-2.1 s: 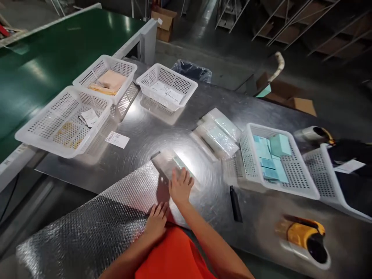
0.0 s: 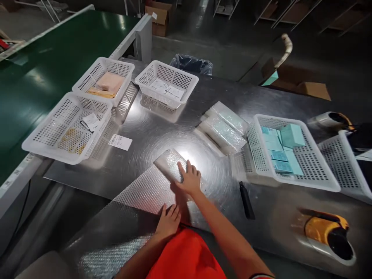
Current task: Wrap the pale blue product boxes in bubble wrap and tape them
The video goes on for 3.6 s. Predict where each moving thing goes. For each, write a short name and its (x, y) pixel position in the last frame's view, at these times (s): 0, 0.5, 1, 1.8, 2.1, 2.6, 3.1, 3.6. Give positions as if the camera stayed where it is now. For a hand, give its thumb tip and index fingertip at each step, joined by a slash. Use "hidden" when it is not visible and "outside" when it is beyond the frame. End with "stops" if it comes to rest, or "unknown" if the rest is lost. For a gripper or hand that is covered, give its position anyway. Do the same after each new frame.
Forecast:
pale blue box in bubble wrap: (177, 170) (188, 163) (185, 172) (172, 178) (185, 173) (188, 172) stops
long bubble wrap sheet: (122, 221) (124, 217) (128, 225) (132, 226) (142, 221) (160, 237) (208, 247) (153, 245)
black utility knife: (246, 201) (246, 201) (246, 201) (246, 201) (246, 201) (246, 201) (245, 200) (178, 187)
left hand: (178, 221)/(181, 212) (167, 226)/(172, 209) (172, 209)/(173, 196) (169, 210)/(171, 200) (177, 213)/(180, 203) (173, 218)/(180, 207) (180, 206)/(177, 197) (159, 191)/(157, 173)
right hand: (176, 180)/(179, 162) (187, 168)/(191, 154) (182, 181)/(186, 170) (165, 196)/(165, 178) (179, 186)/(177, 170) (188, 193)/(187, 176) (246, 204)/(253, 201) (181, 191)/(178, 181)

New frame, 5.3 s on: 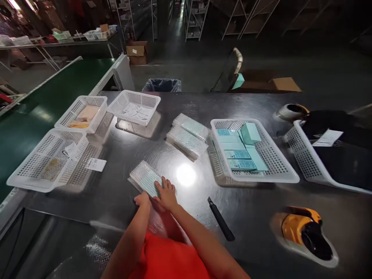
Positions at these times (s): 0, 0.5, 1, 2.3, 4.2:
pale blue box in bubble wrap: (149, 182) (151, 181) (163, 196) (172, 206) (168, 218)
yellow tape dispenser: (307, 235) (307, 235) (307, 235) (307, 235) (191, 247)
right hand: (155, 198)/(156, 183) (155, 197)/(156, 181) (165, 211)/(166, 200) (176, 210)/(174, 197) (194, 250)/(191, 260)

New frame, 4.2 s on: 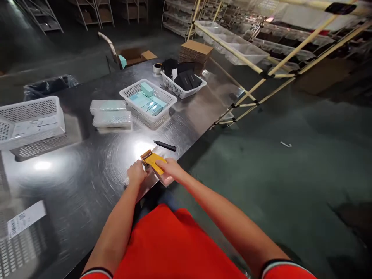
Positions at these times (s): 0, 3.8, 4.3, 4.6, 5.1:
pale blue box in bubble wrap: (138, 170) (144, 159) (147, 167) (148, 172) (147, 172)
yellow tape dispenser: (158, 166) (154, 179) (161, 188) (164, 193) (205, 175)
left hand: (149, 168)/(140, 165) (152, 165)/(145, 159) (156, 170)/(148, 164) (160, 174)/(150, 167) (152, 173)/(146, 163)

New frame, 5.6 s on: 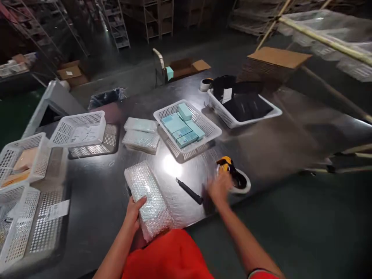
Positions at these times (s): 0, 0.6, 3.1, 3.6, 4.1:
pale blue box in bubble wrap: (148, 199) (144, 142) (138, 134) stops
pale blue product box: (185, 111) (185, 111) hidden hidden (148, 207)
left hand: (147, 196)/(141, 193) (143, 147)/(140, 146) unknown
right hand: (207, 177)/(211, 170) (190, 148)/(188, 141) (189, 140)/(184, 137) (189, 141)/(184, 138) (187, 139)/(184, 130)

